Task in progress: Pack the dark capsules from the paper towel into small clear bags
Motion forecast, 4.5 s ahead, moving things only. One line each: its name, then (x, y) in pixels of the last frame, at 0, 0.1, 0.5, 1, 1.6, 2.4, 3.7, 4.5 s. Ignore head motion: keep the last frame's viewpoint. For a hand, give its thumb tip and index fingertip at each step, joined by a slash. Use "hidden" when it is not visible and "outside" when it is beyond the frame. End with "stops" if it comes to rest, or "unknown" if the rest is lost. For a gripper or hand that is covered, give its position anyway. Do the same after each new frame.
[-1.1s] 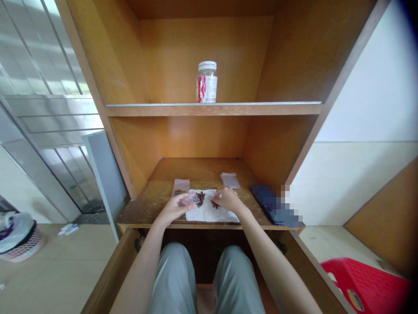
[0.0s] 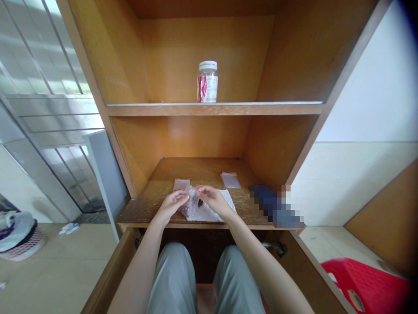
small clear zip bag: (187, 202) (190, 202) (190, 203) (190, 207) (189, 210) (188, 216) (194, 209) (195, 205)
left hand: (189, 197)/(190, 194) (190, 199)/(189, 199) (190, 199)/(188, 199) (189, 197)/(190, 198) (189, 198)/(190, 200) (192, 201)/(192, 203) (189, 199)/(192, 202) (185, 192)/(180, 191)
right hand: (198, 193)/(196, 195) (198, 193)/(197, 193) (196, 196)/(196, 195) (197, 197)/(196, 199) (197, 197)/(196, 201) (192, 202)/(192, 203) (200, 196)/(198, 199) (204, 191)/(199, 194)

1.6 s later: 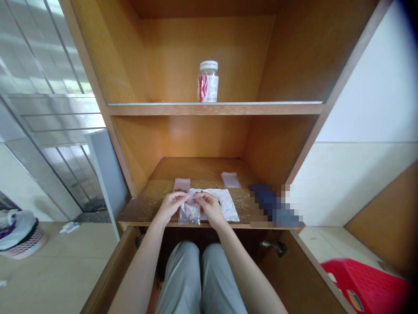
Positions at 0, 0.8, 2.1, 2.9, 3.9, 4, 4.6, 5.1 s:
small clear zip bag: (189, 209) (189, 215) (194, 208) (195, 204) (188, 180) (184, 175) (182, 184) (182, 184)
left hand: (190, 197)/(191, 199) (192, 200)/(193, 202) (190, 198)/(192, 201) (185, 191)/(180, 190) (186, 181)/(184, 176) (183, 176)/(180, 172) (185, 183)/(181, 175) (177, 174)/(175, 172)
right hand: (197, 196)/(196, 200) (193, 201)/(193, 202) (200, 195)/(198, 198) (205, 190)/(199, 193) (205, 191)/(202, 187) (205, 192)/(202, 187) (204, 194)/(201, 189) (198, 196)/(195, 197)

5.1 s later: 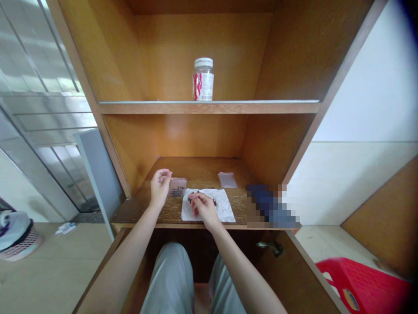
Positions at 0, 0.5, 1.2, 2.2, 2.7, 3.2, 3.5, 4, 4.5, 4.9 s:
small clear zip bag: (227, 181) (227, 181) (224, 178) (227, 169) (201, 178) (190, 191) (190, 196) stops
left hand: (171, 174)/(170, 172) (185, 193)/(184, 200) (184, 193)/(184, 200) (184, 193)/(184, 200) (184, 193)/(183, 200) (172, 190)/(173, 195) (173, 190)/(174, 196) (178, 192)/(179, 199) (186, 197)/(189, 197) (191, 197)/(189, 201)
right hand: (193, 197)/(190, 198) (187, 206)/(182, 209) (221, 178)/(227, 175) (232, 172)/(231, 174) (204, 186)/(205, 186) (190, 201)/(191, 202) (190, 202)/(190, 203) (195, 198)/(194, 199) (193, 199)/(191, 193) (191, 201)/(189, 196)

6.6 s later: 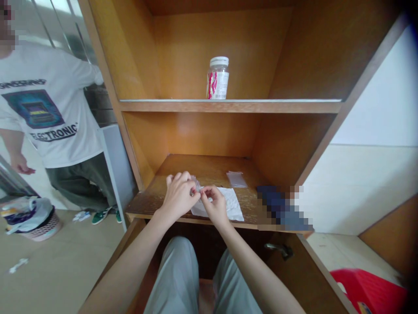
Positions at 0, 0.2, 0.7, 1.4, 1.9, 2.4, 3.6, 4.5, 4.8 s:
small clear zip bag: (198, 191) (200, 191) (198, 192) (194, 191) (194, 194) (186, 194) stops
left hand: (197, 192)/(194, 195) (198, 190)/(196, 193) (196, 185)/(198, 188) (200, 206)/(201, 183) (201, 205)/(200, 189) (193, 196)/(190, 188) (191, 196)/(190, 191) stops
right hand: (202, 193)/(201, 193) (198, 190)/(200, 188) (196, 188)/(191, 192) (195, 200)/(192, 194) (199, 197)/(199, 196) (225, 190)/(223, 190) (227, 193)/(224, 192) (217, 200)/(217, 203) (218, 198)/(216, 202)

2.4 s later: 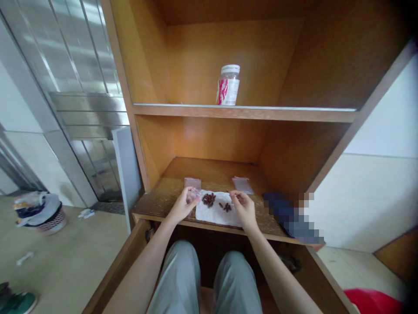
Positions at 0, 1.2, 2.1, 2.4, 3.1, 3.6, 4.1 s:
right hand: (232, 195)/(230, 194) (234, 197)/(231, 196) (223, 204)/(223, 207) (223, 202)/(222, 206) (223, 202)/(223, 206) (221, 202)/(222, 204) (222, 201)/(222, 202)

